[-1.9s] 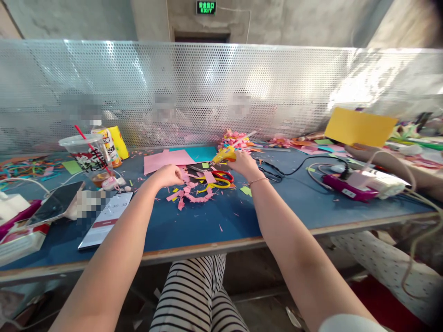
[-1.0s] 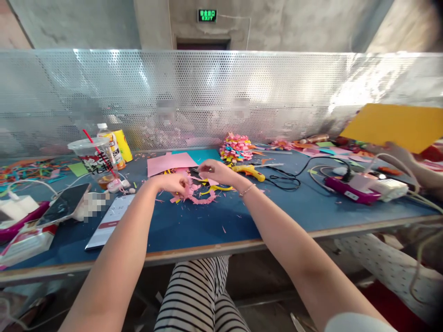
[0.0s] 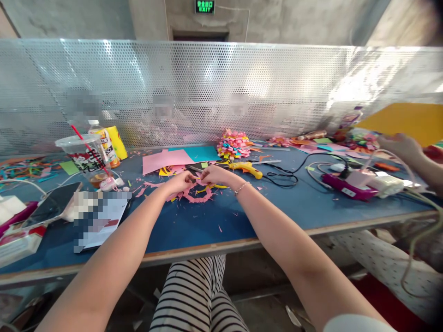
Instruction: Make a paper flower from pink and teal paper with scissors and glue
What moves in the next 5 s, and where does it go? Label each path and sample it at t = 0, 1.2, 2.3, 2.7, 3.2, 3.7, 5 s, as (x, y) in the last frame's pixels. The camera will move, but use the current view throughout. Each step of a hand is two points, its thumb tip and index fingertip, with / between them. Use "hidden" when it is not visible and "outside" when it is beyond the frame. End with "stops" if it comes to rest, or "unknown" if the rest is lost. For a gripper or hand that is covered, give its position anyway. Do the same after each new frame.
pink zigzag paper ring: (197, 191) (199, 190) (199, 190) (199, 189) (197, 188) (195, 182) (192, 172)
left hand: (192, 185)/(195, 180) (194, 179)/(191, 173) (194, 178)/(190, 171) (194, 176)/(189, 171) (190, 177)/(187, 173) (186, 170)/(182, 167) (185, 162)/(179, 160)
right hand: (204, 184)/(202, 183) (202, 176)/(202, 174) (201, 178)/(202, 176) (201, 175)/(201, 175) (209, 174)/(212, 177) (206, 183)/(211, 180) (202, 165)/(202, 161)

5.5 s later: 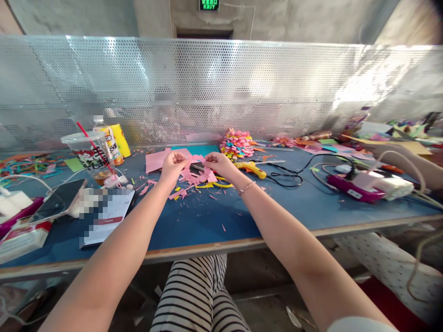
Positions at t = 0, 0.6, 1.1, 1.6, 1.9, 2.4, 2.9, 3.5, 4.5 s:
yellow hot glue gun: (250, 167) (250, 167) (246, 166) (221, 158) (216, 163) (215, 163) (217, 160) (254, 167) (254, 167)
pink zigzag paper ring: (196, 170) (199, 174) (197, 183) (197, 183) (197, 183) (196, 182) (196, 182) (196, 182) (197, 173)
left hand: (189, 160)/(182, 158) (190, 166)/(184, 162) (191, 176)/(187, 170) unknown
right hand: (204, 164)/(205, 161) (209, 171)/(208, 171) (243, 172)/(252, 167) (225, 168)/(226, 157) (221, 171)/(220, 162) (223, 169)/(220, 162) (224, 168)/(223, 159) (222, 166)/(225, 168) (204, 167)/(205, 165)

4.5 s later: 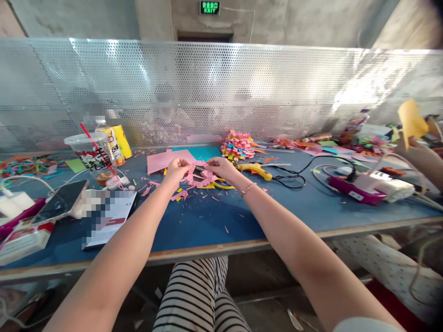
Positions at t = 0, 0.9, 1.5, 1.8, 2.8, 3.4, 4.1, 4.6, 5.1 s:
right hand: (205, 168)/(206, 166) (204, 165)/(207, 166) (203, 166)/(206, 167) (203, 166)/(205, 167) (203, 164)/(205, 166) (205, 165)/(206, 165) (205, 164)/(208, 164) (207, 161)/(211, 161) (215, 168)/(211, 155)

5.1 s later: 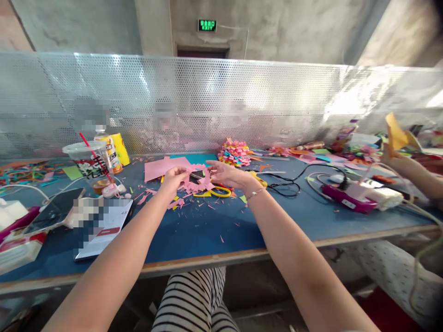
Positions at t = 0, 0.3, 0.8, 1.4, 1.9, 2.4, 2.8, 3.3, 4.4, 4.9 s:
yellow hot glue gun: (253, 176) (253, 176) (253, 176) (253, 176) (253, 176) (253, 176) (253, 176) (253, 176) (253, 176) (263, 174)
pink zigzag paper ring: (196, 178) (194, 178) (192, 191) stops
left hand: (191, 172)/(187, 170) (189, 173)/(185, 171) (188, 179)/(183, 179) (199, 176)/(202, 174) (201, 177)/(202, 175) (201, 175)/(201, 176) (199, 174)/(198, 177) (198, 171)/(196, 176) (193, 174)/(190, 176) (192, 174)/(189, 175)
right hand: (211, 176)/(208, 163) (215, 168)/(217, 164) (210, 173)/(213, 169) (203, 175)/(207, 172) (202, 175)/(204, 172) (201, 176)/(204, 175) (199, 177)/(202, 178) (205, 168)/(206, 170) (207, 173)/(207, 174) unknown

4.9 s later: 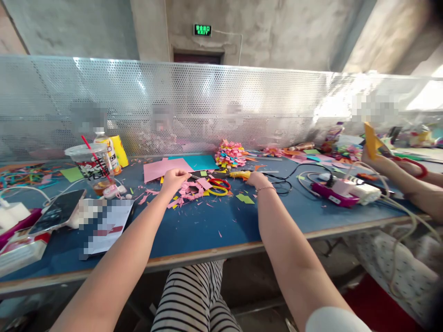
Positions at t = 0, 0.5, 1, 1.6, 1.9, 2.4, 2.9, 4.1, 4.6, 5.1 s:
yellow hot glue gun: (256, 174) (264, 172) (268, 175) stops
left hand: (191, 175)/(188, 176) (185, 170)/(185, 173) (192, 174)/(191, 176) (181, 182)/(179, 182) (184, 198)/(176, 193) (170, 185)/(165, 185) (198, 179)/(201, 178) (205, 182)/(203, 185) (204, 181)/(203, 184) (203, 179)/(202, 182)

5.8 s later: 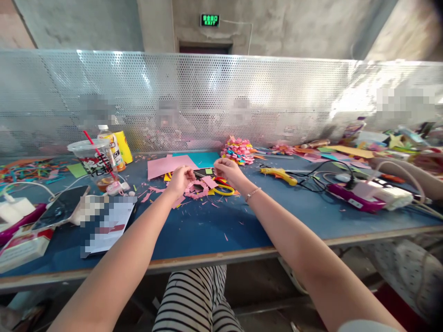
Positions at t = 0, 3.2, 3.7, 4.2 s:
teal paper sheet: (202, 160) (218, 179) (178, 164) hidden
red-handled scissors: (217, 181) hidden (219, 180) (238, 161)
left hand: (191, 167)/(188, 172) (195, 177)/(196, 176) (168, 169)/(167, 166) unknown
right hand: (213, 165)/(216, 166) (251, 143)/(249, 137) (228, 189)/(225, 186) (240, 172)/(237, 169)

